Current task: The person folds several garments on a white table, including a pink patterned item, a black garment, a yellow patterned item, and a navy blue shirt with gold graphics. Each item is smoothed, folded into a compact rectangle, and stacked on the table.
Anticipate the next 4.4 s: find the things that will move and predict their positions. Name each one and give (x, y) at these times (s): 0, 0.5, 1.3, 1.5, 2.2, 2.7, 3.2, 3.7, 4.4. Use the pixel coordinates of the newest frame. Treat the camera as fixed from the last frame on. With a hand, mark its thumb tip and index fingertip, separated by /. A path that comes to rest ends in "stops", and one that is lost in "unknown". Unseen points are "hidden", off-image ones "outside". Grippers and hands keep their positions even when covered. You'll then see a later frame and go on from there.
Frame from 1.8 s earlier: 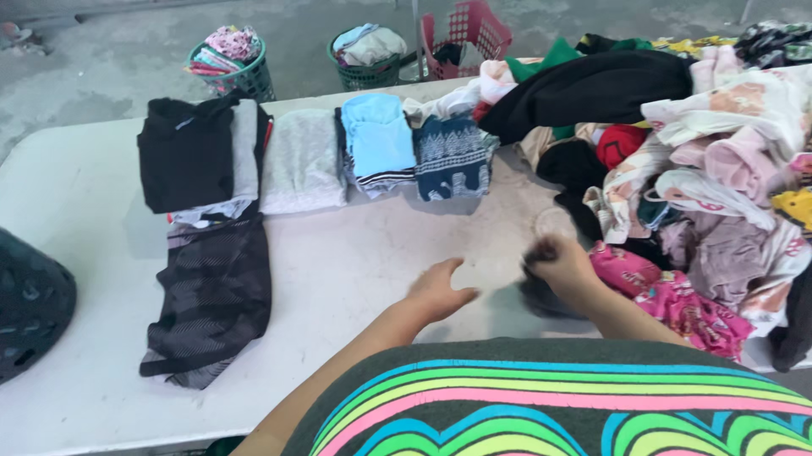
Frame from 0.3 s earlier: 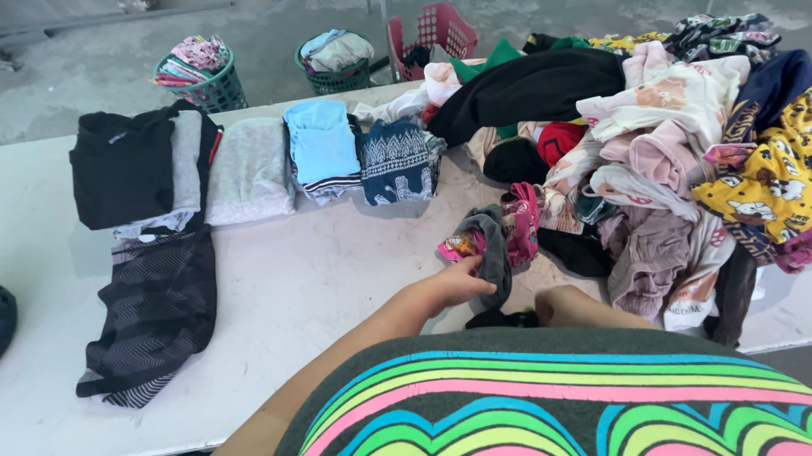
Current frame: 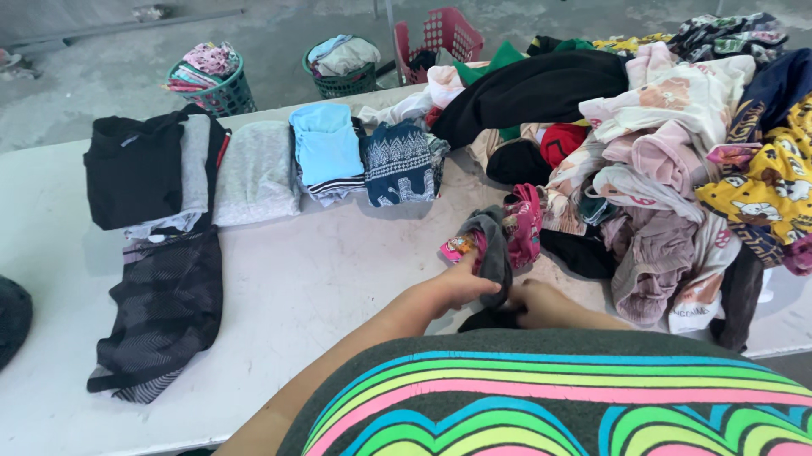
pink patterned shorts: (513, 231) (502, 239) (479, 236) (481, 252) (405, 275) (374, 270) (377, 282) (369, 270) (407, 239)
gray sock: (492, 256) (454, 181) stops
black sock with lettering: (492, 318) (567, 183) (578, 202) stops
left hand: (498, 289)/(475, 248) (473, 267)/(460, 243) (469, 299)/(464, 264) (470, 276)/(461, 229) (389, 218)/(382, 213) (280, 213)/(269, 211) (365, 245)/(357, 218) (323, 218)/(342, 221) (353, 241)/(336, 216)
right hand: (518, 317)/(510, 301) (585, 187)/(607, 181) (507, 278)/(494, 263) (478, 237)/(468, 233) (407, 243)/(400, 218) (423, 210)/(409, 202) (360, 216)/(353, 208) (389, 263)/(393, 239) (378, 203)/(377, 176)

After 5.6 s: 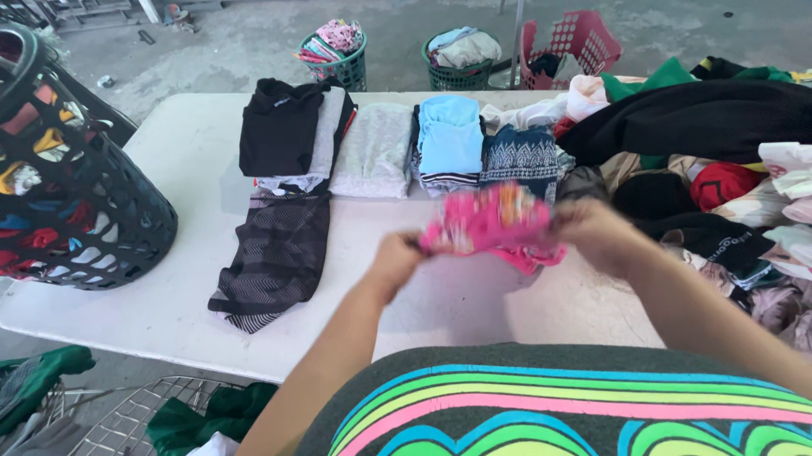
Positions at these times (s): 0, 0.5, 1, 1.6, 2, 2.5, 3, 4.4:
pink patterned shorts: (492, 225) (493, 270) (513, 284) (546, 255) (526, 143) (511, 142) (520, 153) (520, 153)
gray sock: (581, 185) (581, 185) (581, 185) (581, 185) (581, 185) (594, 158) (627, 322) (627, 322)
black shorts: hidden (703, 302) (703, 302) (703, 302) (703, 302) (703, 302) (705, 217) (556, 269)
left hand: (433, 255)/(436, 248) (449, 300)/(438, 270) (493, 268)/(462, 220) (524, 233)/(534, 231) (510, 148)/(475, 125) (520, 220)/(532, 164) (548, 224)/(549, 169) (467, 215)/(475, 193)
right hand: (549, 242)/(534, 234) (530, 273)/(537, 257) (495, 284)/(494, 288) (572, 204)/(545, 212) (575, 119)/(558, 128) (578, 230)/(565, 215) (638, 217)/(651, 194) (597, 225)/(590, 225)

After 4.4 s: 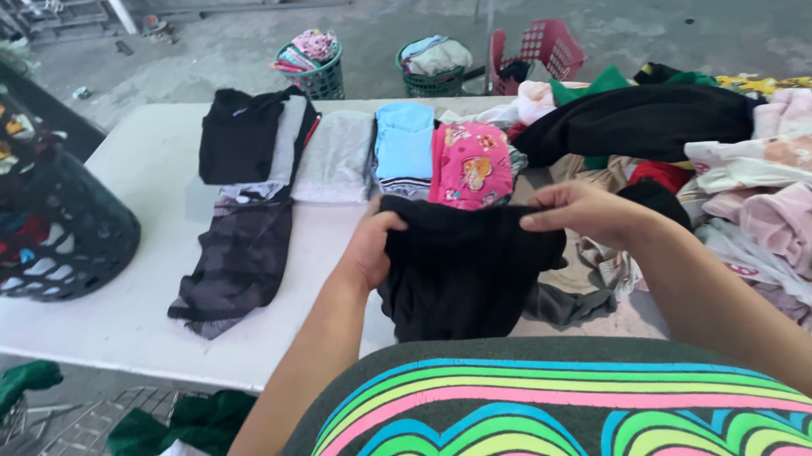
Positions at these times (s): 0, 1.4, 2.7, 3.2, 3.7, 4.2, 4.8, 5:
black shorts: (463, 266) (404, 282) (393, 277) (395, 271) (366, 281) (400, 282) (381, 251) (400, 277)
left hand: (404, 219)/(414, 197) (349, 262)/(353, 250) (367, 234)/(357, 221) (342, 226)/(341, 209) (397, 234)/(385, 183) (389, 264)/(391, 242) (356, 293)/(356, 280) (363, 326)/(362, 316)
right hand: (524, 226)/(521, 226) (470, 191)/(476, 197) (454, 198)/(460, 196) (479, 208)/(483, 200) (413, 222)/(406, 196) (428, 259)/(419, 217) (482, 259)/(455, 261) (491, 302)/(473, 305)

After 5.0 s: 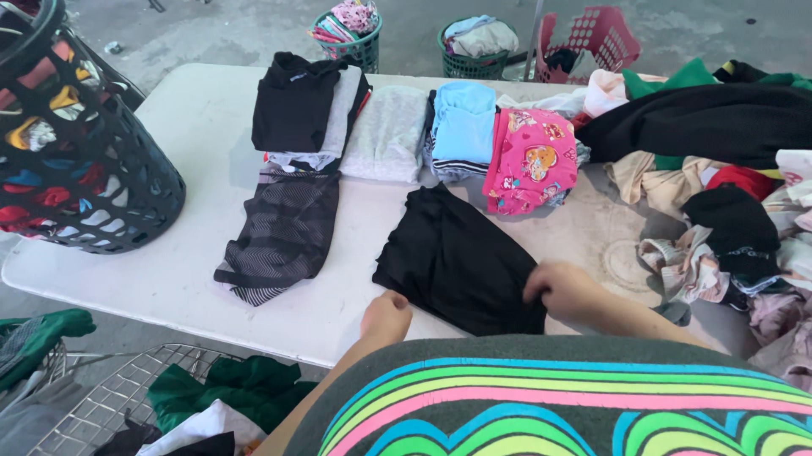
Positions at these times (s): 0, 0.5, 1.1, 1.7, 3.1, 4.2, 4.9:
black shorts: (459, 263) (470, 263) (468, 258) (478, 265) (513, 260) (537, 245) (507, 245)
left hand: (407, 309)/(405, 299) (427, 293)/(407, 257) (487, 335)/(489, 307) (497, 228)/(477, 225) (424, 221)/(446, 212) (520, 187)/(531, 177) (529, 187)/(537, 177)
right hand: (545, 297)/(525, 297) (541, 301)/(541, 272) (607, 272)/(603, 273) (513, 249)/(504, 231) (591, 185)/(584, 192) (583, 201)/(577, 196) (554, 229)/(553, 187)

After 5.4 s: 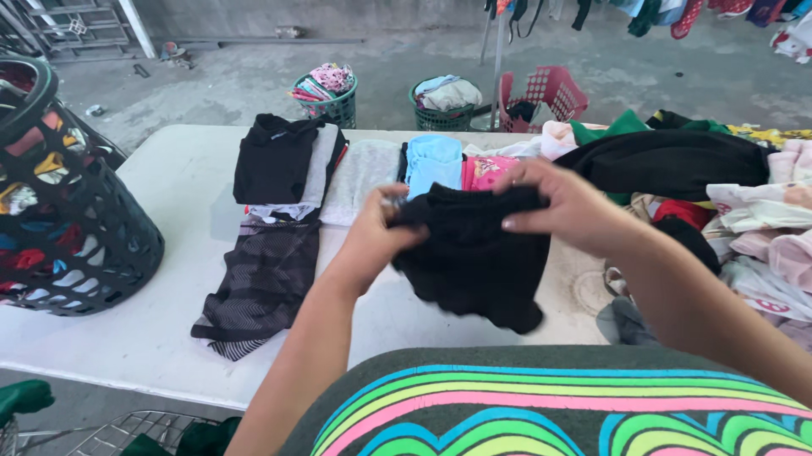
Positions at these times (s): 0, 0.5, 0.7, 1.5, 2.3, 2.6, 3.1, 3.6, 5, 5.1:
gray sock: (625, 323) (625, 323) (625, 323) (625, 323) (625, 323) (625, 323) (625, 323) (614, 317) (741, 329) (741, 329)
black shorts: (476, 253) (438, 265) (450, 270) (370, 288) (239, 265) (245, 275) (252, 283) stops
left hand: (425, 244)/(419, 215) (376, 214)/(399, 221) (398, 257)/(410, 248) (338, 243)/(343, 239) (214, 235)/(214, 234) (233, 265)/(195, 243) (303, 292)/(283, 279) (445, 288)/(441, 264) (612, 299)/(613, 278) (616, 301)/(615, 279)
right hand: (505, 226)/(497, 193) (493, 216)/(476, 213) (477, 203)/(476, 194) (409, 299)/(413, 282) (262, 273)/(240, 222) (264, 319)/(276, 277) (368, 308)/(372, 295) (590, 354)/(622, 332) (807, 256)/outside outside

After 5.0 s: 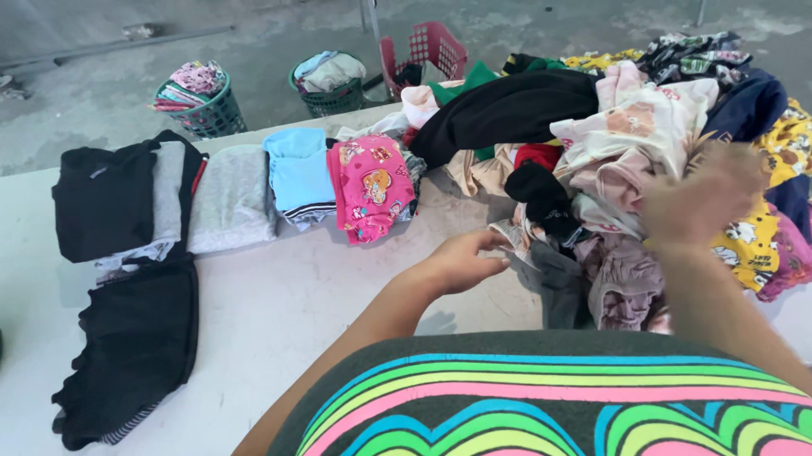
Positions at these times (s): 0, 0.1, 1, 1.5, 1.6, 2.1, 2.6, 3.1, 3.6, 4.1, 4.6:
yellow patterned garment: (755, 228) (762, 190) (663, 173) (599, 165) (592, 185) (405, 297) (380, 293) (355, 295) (370, 307) (368, 296) (360, 283)
left hand: (503, 266)/(504, 243) (507, 267)/(507, 244) (528, 253)/(530, 251) (466, 239)/(472, 242) (433, 199)/(462, 217) (386, 289)/(399, 234) (322, 272)/(339, 269) (285, 276)/(304, 265) (311, 303)/(310, 294) (251, 315)/(236, 316) (245, 259)/(236, 246)
right hand: (661, 183)/(690, 163) (686, 186)/(748, 169) (601, 197)/(568, 193) (630, 142)/(629, 138) (562, 200)/(550, 198) (410, 243)/(405, 229) (345, 249)/(333, 238) (341, 299)/(325, 290) (332, 292)/(327, 276) (386, 241)/(394, 226) (384, 221)/(388, 210)

